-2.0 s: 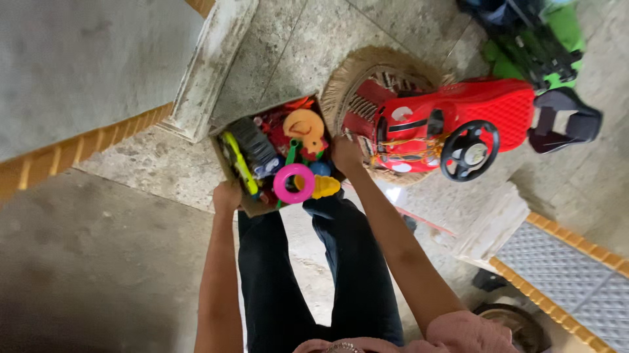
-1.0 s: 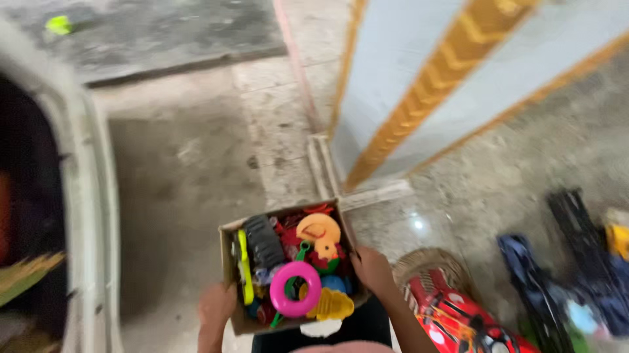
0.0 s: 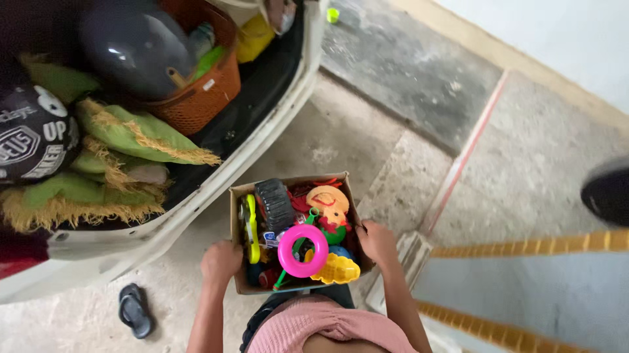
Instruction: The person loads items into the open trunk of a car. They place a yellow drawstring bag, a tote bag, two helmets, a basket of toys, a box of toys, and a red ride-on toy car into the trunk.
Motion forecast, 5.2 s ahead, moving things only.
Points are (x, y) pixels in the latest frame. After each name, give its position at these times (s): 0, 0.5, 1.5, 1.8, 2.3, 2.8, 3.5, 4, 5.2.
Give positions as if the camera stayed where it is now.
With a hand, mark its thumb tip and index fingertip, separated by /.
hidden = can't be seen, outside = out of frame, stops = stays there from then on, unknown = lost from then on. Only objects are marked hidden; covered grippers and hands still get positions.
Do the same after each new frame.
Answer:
cardboard box of toys: (298, 233) (316, 201) (274, 40) outside outside outside outside outside outside
left hand: (239, 246)/(232, 251) (265, 235)/(260, 243) (225, 84)/(214, 97) (202, 29)/(194, 42) outside/(172, 2) outside/(167, 3) outside outside outside
right hand: (358, 226)/(361, 226) (366, 174)/(369, 174) (335, 14)/(340, 16) outside outside outside outside outside outside

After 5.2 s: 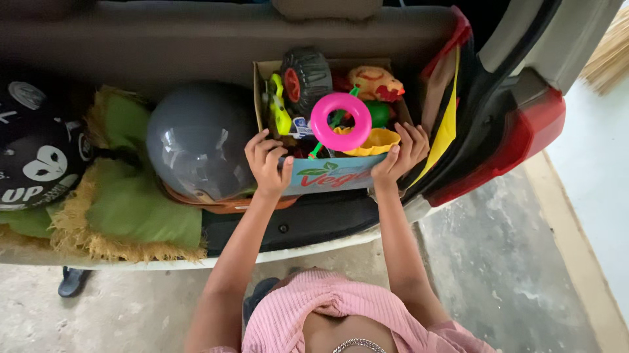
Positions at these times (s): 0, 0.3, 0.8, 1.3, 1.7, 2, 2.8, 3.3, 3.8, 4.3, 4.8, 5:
left hand: (292, 150)/(285, 146) (288, 159)/(286, 146) (217, 203)/(211, 180) (120, 308)/(116, 279) outside outside outside outside outside outside outside outside
right hand: (397, 143)/(399, 122) (402, 152)/(405, 130) (394, 187)/(398, 160) (246, 217)/(244, 200) (115, 313)/(98, 304) outside outside outside outside outside outside outside

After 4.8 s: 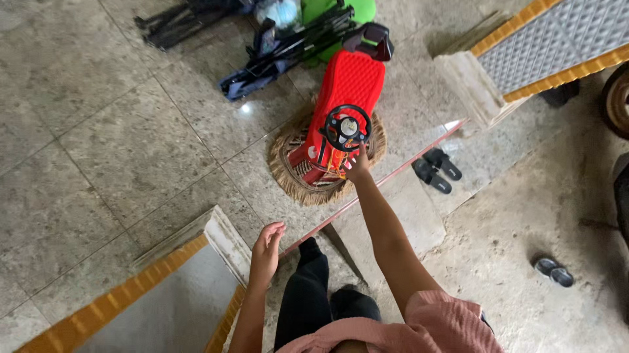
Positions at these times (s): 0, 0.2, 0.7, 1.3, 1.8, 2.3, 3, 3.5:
red ride-on toy car: (348, 106) (346, 105) (355, 160) outside outside outside outside outside
left hand: (278, 231)/(281, 225) (292, 224)/(295, 219) (323, 225)/(325, 222) (404, 292)/(402, 284) outside/(427, 341) outside outside outside
right hand: (363, 139)/(361, 143) (364, 132)/(354, 133) (394, 180)/(389, 180) outside outside outside outside outside

